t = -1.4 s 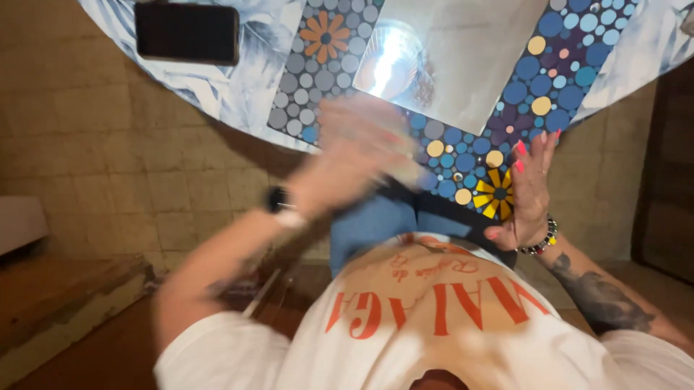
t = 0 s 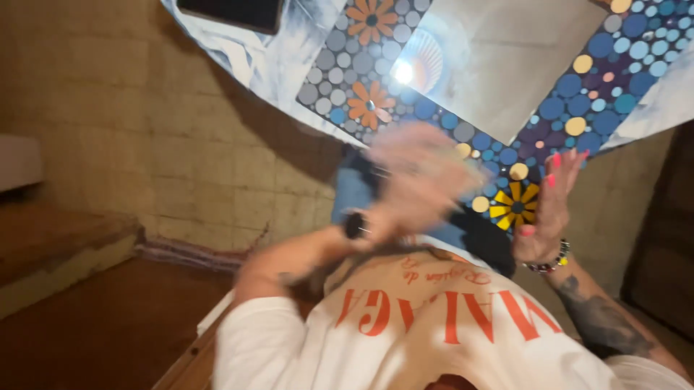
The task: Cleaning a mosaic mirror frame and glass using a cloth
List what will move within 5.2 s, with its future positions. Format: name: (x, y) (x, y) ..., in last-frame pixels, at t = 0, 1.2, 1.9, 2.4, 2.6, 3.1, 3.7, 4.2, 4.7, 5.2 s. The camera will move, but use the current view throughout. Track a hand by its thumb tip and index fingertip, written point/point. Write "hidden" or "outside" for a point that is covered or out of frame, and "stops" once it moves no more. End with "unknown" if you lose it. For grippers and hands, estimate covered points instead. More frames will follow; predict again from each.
multicolored pastel cloth: (423, 152) (491, 143) (355, 65) (384, 50) (481, 147) (581, 180) (465, 172) (508, 213) (414, 129) (413, 128)
mosaic-framed mirror: (499, 49) (505, 48) (525, 46) (526, 53) (516, 53) (496, 55) (467, 69) (467, 68) (472, 70) (465, 69)
left hand: (442, 161)/(448, 148) (505, 181)/(520, 178) (408, 94)/(377, 55) (417, 77)/(419, 67) (477, 141)/(491, 157) (519, 283)/(577, 223) (299, 101)/(311, 16) (299, 105)/(312, 14) (285, 90)/(303, 10) (293, 96)/(307, 12)
right hand: (524, 229)/(546, 175) (533, 229)/(557, 181) (543, 233)/(569, 181) (544, 236)/(570, 184) (550, 244)/(585, 184) (625, 222)/(581, 180) (420, 179)/(411, 161) (495, 231)/(504, 226) (379, 136)/(383, 140) (382, 135)/(383, 140)

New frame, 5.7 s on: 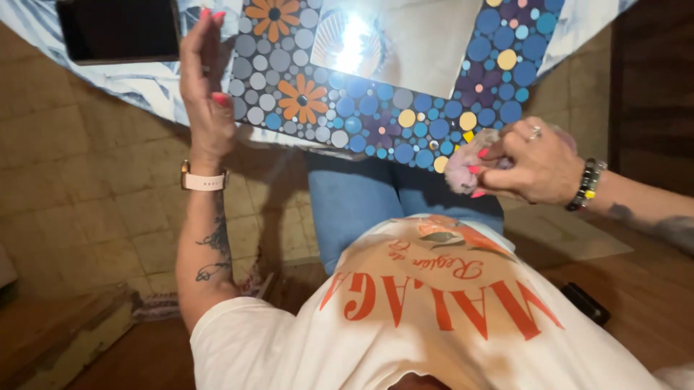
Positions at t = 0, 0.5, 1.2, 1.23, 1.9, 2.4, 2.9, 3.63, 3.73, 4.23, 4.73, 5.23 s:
multicolored pastel cloth: (488, 160) (447, 121) (511, 153) (518, 136) (558, 28) (542, 10) (536, 41) (487, 150) (486, 143) (422, 187) (315, 204) (263, 211)
mosaic-framed mirror: (397, 27) (398, 33) (398, 16) (398, 15) (391, 11) (388, 24) (391, 23) (391, 9) stops
beige towel: outside outside outside outside outside outside outside outside outside outside outside (633, 25)
left hand: (216, 101)/(205, 18) (229, 87)/(216, 23) (245, 63)/(223, 5) (248, 63)/(225, 5) (257, 57)/(227, 1) (247, 63)/(215, 6) (248, 68)/(220, 10) (336, 103)/(305, 33) (433, 167)/(395, 63) (380, 185)/(383, 140) (251, 252)/(251, 158) (263, 272)/(183, 256)
right hand: (477, 188)/(490, 174) (418, 163)/(409, 144) (500, 150)/(507, 153) (504, 122)/(498, 130) (528, 49)/(547, 38) (518, 14)/(513, 12) (498, 43)/(500, 49) (453, 181)/(462, 166) (464, 160)/(466, 143) unknown

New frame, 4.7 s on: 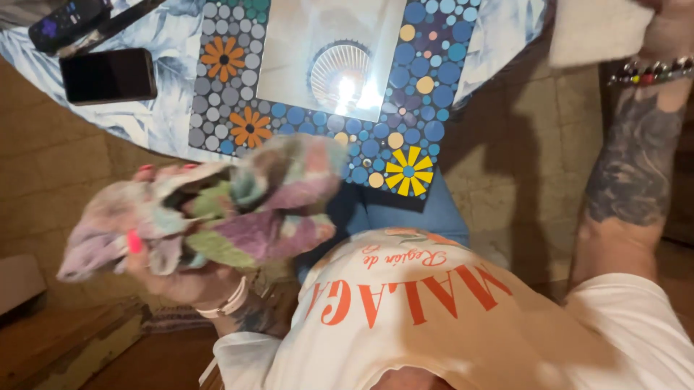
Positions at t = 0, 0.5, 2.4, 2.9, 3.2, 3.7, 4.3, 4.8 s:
multicolored pastel cloth: (206, 211) (159, 217) (276, 85) (441, 42) (305, 61) (394, 94) (356, 88) (355, 102)
beige towel: (596, 30) (464, 51) hidden hidden hidden outside stops
left hand: (136, 247)/(149, 176) (158, 265)/(76, 248) (307, 104)/(301, 58) (428, 144)/(458, 120) (327, 140)/(329, 93) (401, 201)/(429, 163) (222, 62)/(303, 38) (260, 78)/(344, 55)
right hand: (622, 8)/outside (454, 97)/(440, 55) unknown

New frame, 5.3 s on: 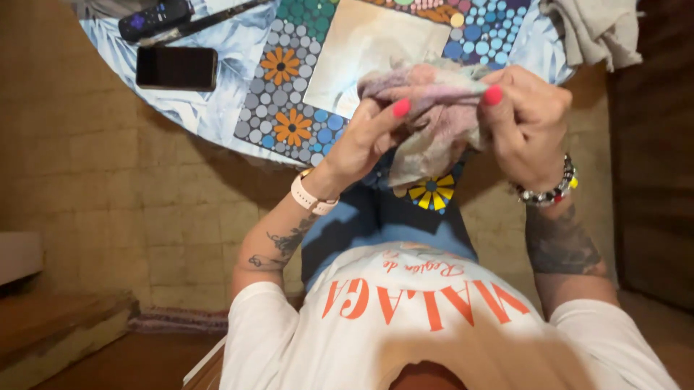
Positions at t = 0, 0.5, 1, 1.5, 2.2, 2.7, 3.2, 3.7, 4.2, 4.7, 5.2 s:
multicolored pastel cloth: (432, 114) (426, 116) (454, 110) (443, 119) (430, 167) (273, 84) (404, 126) (305, 107) (297, 127) (398, 165) (242, 113)
left hand: (411, 111)/(427, 110) (360, 70)/(393, 65) (373, 108)/(353, 78) (427, 133)/(420, 109) (248, 70)/(238, 50) (197, 93)/(201, 40) (199, 90)/(211, 38) (197, 98)/(201, 49) (187, 97)/(202, 46) (169, 86)/(197, 51) (168, 90)/(194, 59)
right hand: (490, 93)/(489, 128) (480, 92)/(498, 73) (492, 79)/(479, 71) (453, 150)/(515, 37) (445, 186)/(427, 179) (280, 98)/(267, 85) (415, 148)/(398, 138) (305, 123)/(304, 117) (302, 144)/(291, 135) (386, 169)/(386, 172) (253, 127)/(246, 122)

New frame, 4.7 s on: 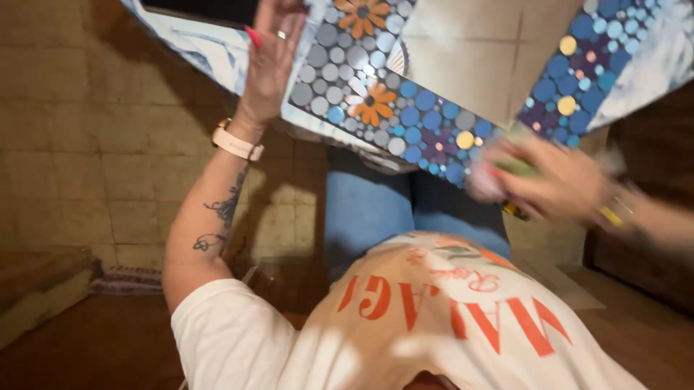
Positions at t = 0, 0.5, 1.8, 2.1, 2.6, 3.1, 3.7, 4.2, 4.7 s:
multicolored pastel cloth: (507, 168) (320, 78) (387, 117) (578, 173) (486, 178) outside (564, 2) stops
left hand: (248, 33)/outside (227, 33)/outside unknown
right hand: (492, 172)/(485, 173) (333, 100)/(327, 92) (386, 129)/(383, 132) (589, 207)/(573, 190) (487, 195)/(489, 177) outside (565, 17)/outside (564, 15)/outside (572, 13)/outside

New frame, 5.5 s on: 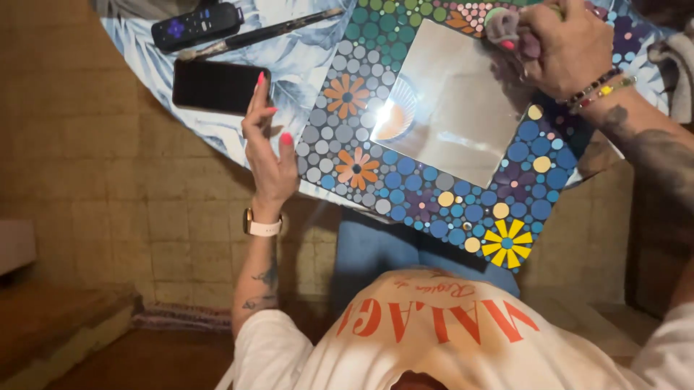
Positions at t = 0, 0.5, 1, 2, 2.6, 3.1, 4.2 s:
multicolored pastel cloth: (515, 32) (464, 40) (424, 27) (531, 194) (574, 115) (514, 223) (620, 162)
left hand: (285, 132)/(278, 111) (286, 138)/(275, 108) (291, 134)/(279, 109) (323, 160)/(319, 143) (308, 172)/(298, 158) (349, 158)/(336, 145) (473, 219)/(475, 207)
right hand: (500, 74)/(514, 41) (463, 97)/(457, 52) (369, 185)/(355, 180) (534, 196)/(523, 189) (591, 108)/(582, 110) (517, 242)/(525, 236) (608, 167)/(616, 155)

